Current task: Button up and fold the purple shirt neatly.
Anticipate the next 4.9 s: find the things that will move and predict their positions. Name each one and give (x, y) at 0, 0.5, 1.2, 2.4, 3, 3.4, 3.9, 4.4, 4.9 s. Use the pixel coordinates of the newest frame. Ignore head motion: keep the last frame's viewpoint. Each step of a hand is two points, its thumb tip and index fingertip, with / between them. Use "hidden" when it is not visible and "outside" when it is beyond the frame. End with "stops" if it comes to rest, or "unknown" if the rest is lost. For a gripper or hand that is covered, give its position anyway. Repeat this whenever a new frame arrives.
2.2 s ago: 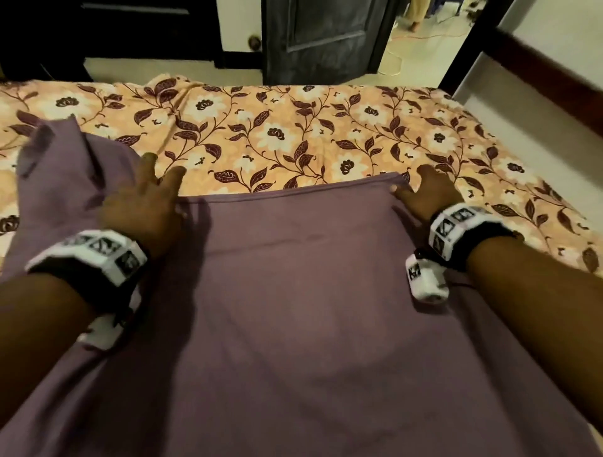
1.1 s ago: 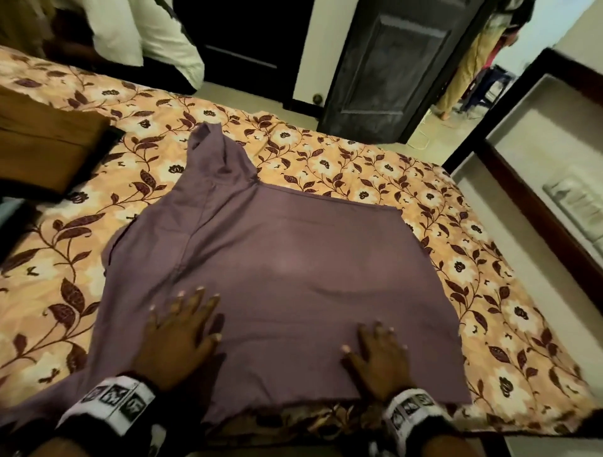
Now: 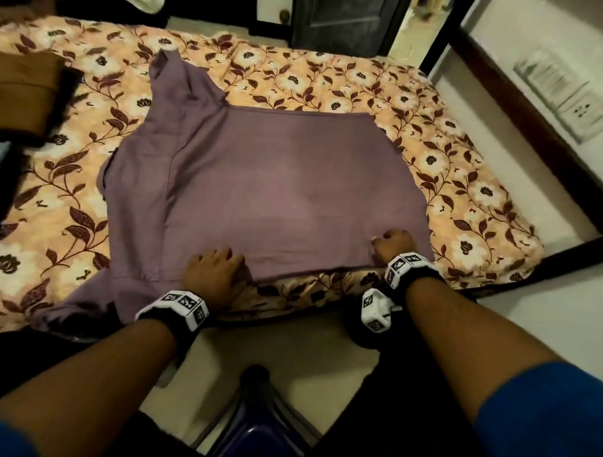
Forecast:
purple shirt: (269, 188) (257, 192) (262, 197) stops
left hand: (245, 284)/(237, 257) (249, 290)/(249, 288) (271, 248)/(266, 243) (249, 203)/(240, 180) (196, 125)/(180, 108) (200, 137)/(187, 110) (193, 230)/(180, 212) (198, 218)/(171, 180) (204, 241)/(186, 217)
right hand: (371, 236)/(383, 237) (420, 247)/(430, 263) (376, 230)/(385, 218) (358, 170)/(376, 164) (351, 145)/(364, 132) (328, 126)/(347, 119) (159, 161)/(160, 142) (154, 144)/(163, 120) (354, 222)/(383, 222)

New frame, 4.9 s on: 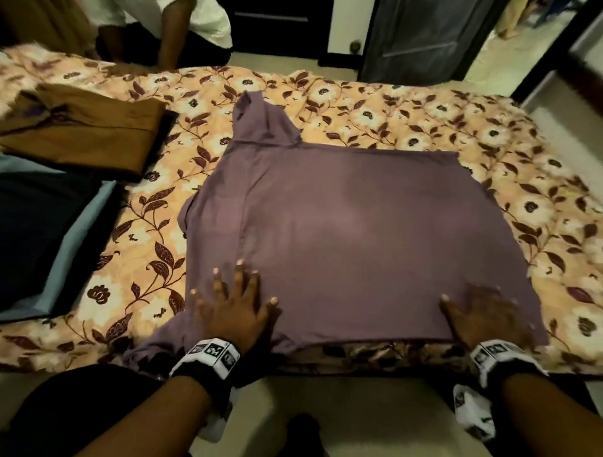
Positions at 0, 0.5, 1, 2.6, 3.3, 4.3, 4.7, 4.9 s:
purple shirt: (344, 236) (344, 236) (344, 236) (352, 241) (342, 210) (326, 220) (327, 212) (324, 212)
left hand: (275, 295)/(258, 265) (331, 316)/(315, 282) (314, 223)/(287, 224) (206, 338)/(203, 345) (219, 202)/(224, 218) (228, 247)/(242, 252) (199, 248)/(193, 250) (198, 248)/(193, 254)
right hand: (445, 291)/(476, 288) (481, 287)/(505, 284) (464, 249)/(482, 232) (553, 331)/(557, 326) (535, 242)/(529, 243) (275, 324)/(268, 294) (254, 71)/(267, 33) (258, 194)/(259, 182)

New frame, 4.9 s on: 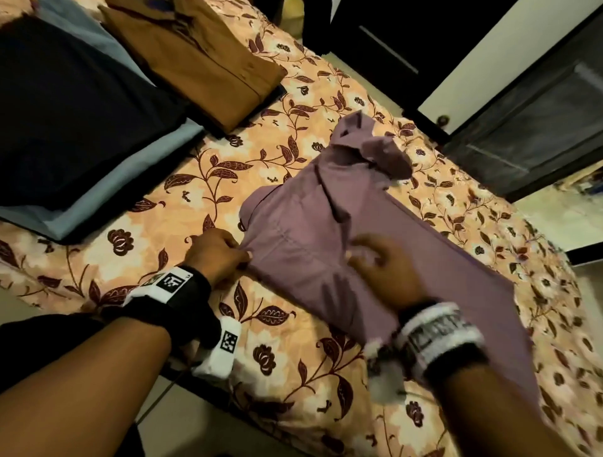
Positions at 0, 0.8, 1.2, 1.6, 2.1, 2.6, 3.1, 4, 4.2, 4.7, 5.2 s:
purple shirt: (391, 283) (392, 277) (392, 277) (392, 277) (392, 277) (388, 270) (361, 266) (386, 276) (385, 277) (386, 282) (378, 273)
left hand: (252, 250)/(243, 253) (307, 292)/(304, 260) (358, 324)/(354, 294) (388, 332)/(383, 296) (346, 324)/(349, 290) (272, 247)/(274, 228) (266, 252)/(263, 230) (248, 259)/(249, 255) (244, 258)/(247, 254) (240, 263)/(254, 256) (244, 267)/(256, 253)
right hand: (355, 239)/(358, 224) (407, 364)/(409, 326) (478, 387)/(490, 365) (466, 388)/(486, 362) (373, 360)/(386, 328) (415, 284)/(419, 275) (347, 152)/(341, 150) (563, 351)/(551, 341) (599, 346)/(592, 326) (485, 415)/(490, 405) (377, 260)/(373, 247)

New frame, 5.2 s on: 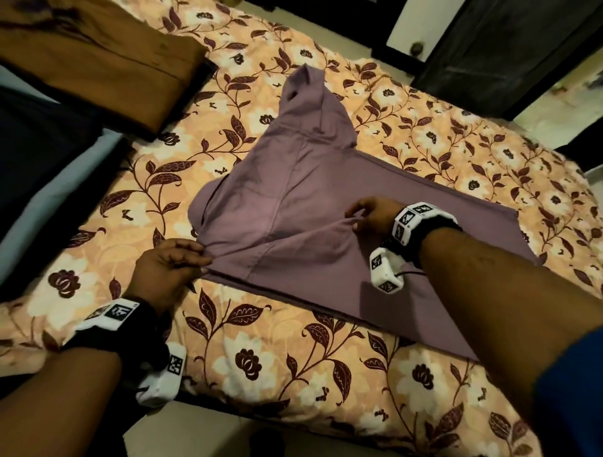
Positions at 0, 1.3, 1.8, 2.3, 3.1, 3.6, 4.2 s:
purple shirt: (358, 240) (367, 243) (379, 247) (384, 245) (384, 245) (384, 245) (396, 248)
left hand: (208, 273)/(210, 257) (204, 267)/(206, 256) (186, 279)/(212, 266) (350, 282)/(345, 250) (318, 258)/(317, 228) (320, 313)/(322, 273) (222, 281)/(229, 267)
right hand: (354, 227)/(348, 213) (547, 352)/(573, 345) (527, 348)/(543, 346) (403, 302)/(413, 270) (440, 301)/(450, 272) (441, 350)/(453, 305) (524, 362)/(519, 351)

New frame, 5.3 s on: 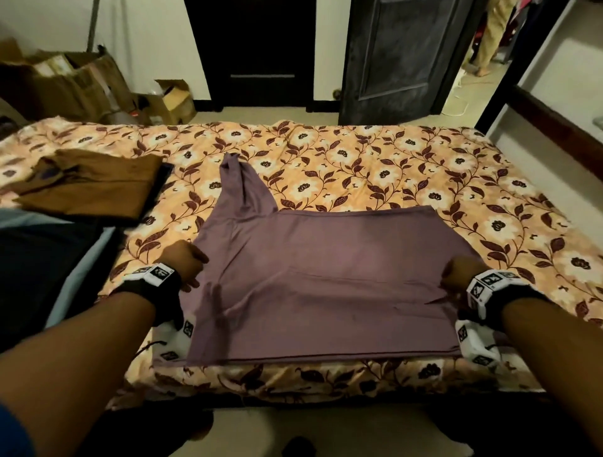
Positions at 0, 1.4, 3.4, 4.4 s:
purple shirt: (325, 283) (317, 306) (319, 313) (312, 304)
left hand: (192, 266)/(204, 265) (196, 291)/(194, 284) (192, 265)/(183, 277) (221, 273)/(214, 250)
right hand: (435, 286)/(445, 285) (481, 287)/(474, 287) (464, 258)/(481, 244) (405, 277)/(403, 255)

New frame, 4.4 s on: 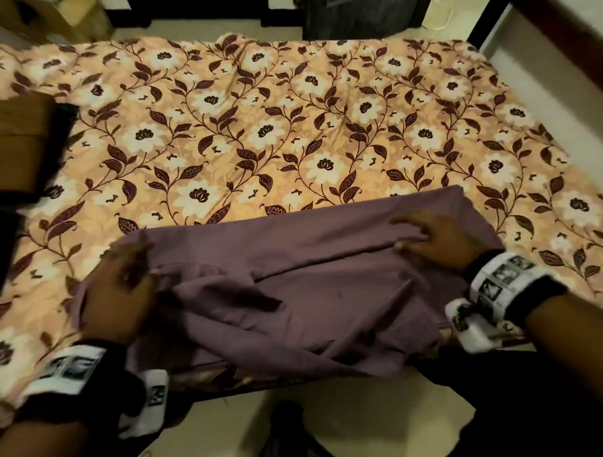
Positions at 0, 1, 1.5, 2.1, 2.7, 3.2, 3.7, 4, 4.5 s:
purple shirt: (287, 287) (292, 304) (305, 297) (309, 286) (319, 276) (317, 273) (307, 278) (301, 277) (301, 277)
left hand: (157, 268)/(141, 237) (134, 338)/(127, 349) (200, 277)/(177, 290) (195, 240)/(168, 249) (152, 244)/(141, 236) (140, 237)/(132, 233) (139, 248)/(129, 238) (181, 242)/(179, 228) (294, 259)/(272, 229)
right hand: (401, 248)/(397, 219) (351, 446)/(350, 432) (470, 304)/(479, 315) (417, 216)/(425, 211) (267, 299)/(277, 296) (231, 277)/(239, 283) (217, 317)/(224, 319) (282, 311)/(278, 321) (354, 248)/(360, 215)

